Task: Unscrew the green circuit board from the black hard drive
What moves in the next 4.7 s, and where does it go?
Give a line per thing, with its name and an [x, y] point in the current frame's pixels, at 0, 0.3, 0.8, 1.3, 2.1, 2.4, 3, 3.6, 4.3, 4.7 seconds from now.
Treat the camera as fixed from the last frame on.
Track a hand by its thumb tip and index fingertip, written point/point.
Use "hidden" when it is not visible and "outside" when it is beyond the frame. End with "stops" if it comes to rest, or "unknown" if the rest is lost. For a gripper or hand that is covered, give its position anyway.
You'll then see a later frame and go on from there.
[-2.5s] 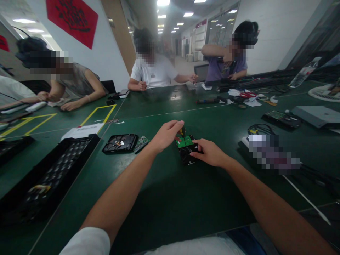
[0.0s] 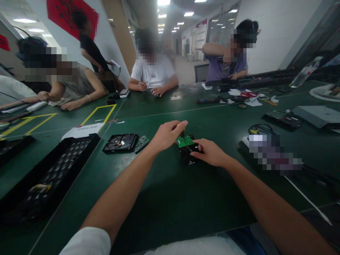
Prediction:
left hand: [187, 121]/[185, 132] [188, 122]/[190, 134] [186, 122]/[189, 129] [188, 123]/[190, 128] [188, 122]/[189, 126] [184, 119]/[187, 126] [187, 122]/[186, 126] [187, 120]/[186, 128] [189, 122]/[190, 130] [187, 122]/[189, 125]

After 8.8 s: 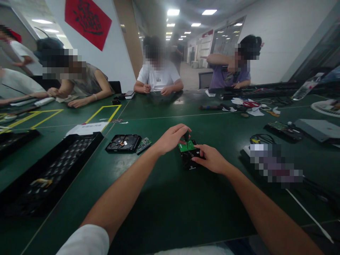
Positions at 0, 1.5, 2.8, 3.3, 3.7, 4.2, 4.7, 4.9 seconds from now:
left hand: [188, 126]/[192, 133] [185, 125]/[189, 128] stops
right hand: [194, 158]/[194, 147] [191, 159]/[189, 148] [190, 152]/[189, 144] [190, 147]/[189, 145] [190, 148]/[189, 145] [191, 150]/[190, 145] stops

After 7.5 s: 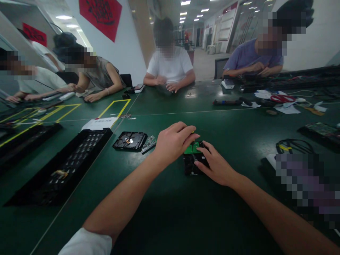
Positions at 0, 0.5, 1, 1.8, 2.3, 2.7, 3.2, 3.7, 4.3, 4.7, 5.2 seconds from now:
left hand: [198, 135]/[196, 131] [194, 133]/[199, 128] [197, 135]/[200, 129] [194, 133]/[198, 126] [193, 134]/[196, 129] [191, 132]/[197, 125] [198, 137]/[198, 131] [193, 134]/[198, 129] [193, 134]/[197, 131] [196, 136]/[199, 131] [192, 135]/[198, 131]

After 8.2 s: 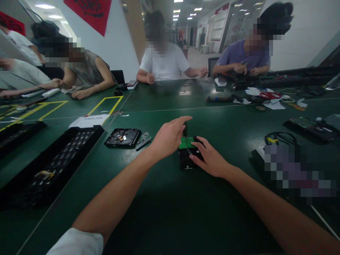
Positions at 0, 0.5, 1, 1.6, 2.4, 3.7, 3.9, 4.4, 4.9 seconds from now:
left hand: [183, 126]/[193, 118] [190, 131]/[201, 122] [189, 129]/[195, 118] [189, 130]/[199, 116] [194, 134]/[195, 124] [188, 129]/[194, 116] [188, 129]/[195, 118] [190, 131]/[194, 119] [192, 132]/[192, 125]

